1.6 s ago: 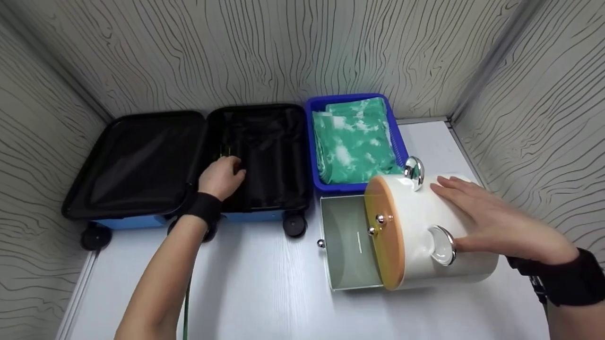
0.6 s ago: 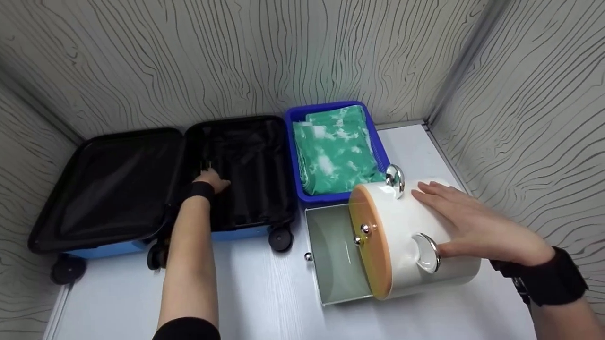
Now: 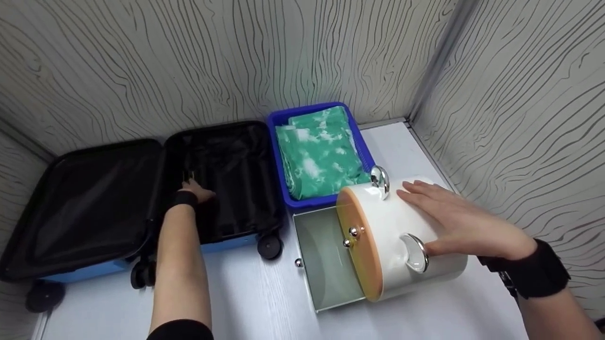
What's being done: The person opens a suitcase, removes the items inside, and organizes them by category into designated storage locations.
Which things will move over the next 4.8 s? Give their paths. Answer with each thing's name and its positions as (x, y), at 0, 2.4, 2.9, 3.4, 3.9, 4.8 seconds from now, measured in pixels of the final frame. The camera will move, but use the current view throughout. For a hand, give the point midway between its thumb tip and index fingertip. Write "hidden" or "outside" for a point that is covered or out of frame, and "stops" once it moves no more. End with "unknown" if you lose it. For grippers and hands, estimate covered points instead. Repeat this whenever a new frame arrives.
black and gold lipstick: (189, 177) (213, 183) (314, 234) (334, 272) (333, 275) (331, 287)
left hand: (209, 195) (226, 194) (319, 232) (332, 264) (332, 265) (307, 246)

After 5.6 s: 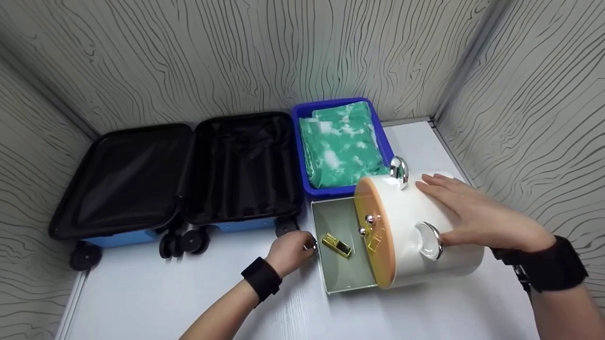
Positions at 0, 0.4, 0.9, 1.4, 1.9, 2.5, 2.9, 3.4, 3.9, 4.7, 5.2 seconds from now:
white cosmetic organizer with orange front: (416, 230) (416, 230) (416, 230) (416, 230) (416, 230) (416, 230) (416, 230) (418, 230) (427, 227) (450, 214) (456, 186)
translucent green organizer drawer: (343, 245) (351, 244) (358, 243) (364, 243) (366, 245) stops
left hand: (322, 257) (333, 256) (350, 253) (361, 251) (364, 250) (346, 233) (278, 200) (252, 214) (252, 214) (250, 206) (253, 214)

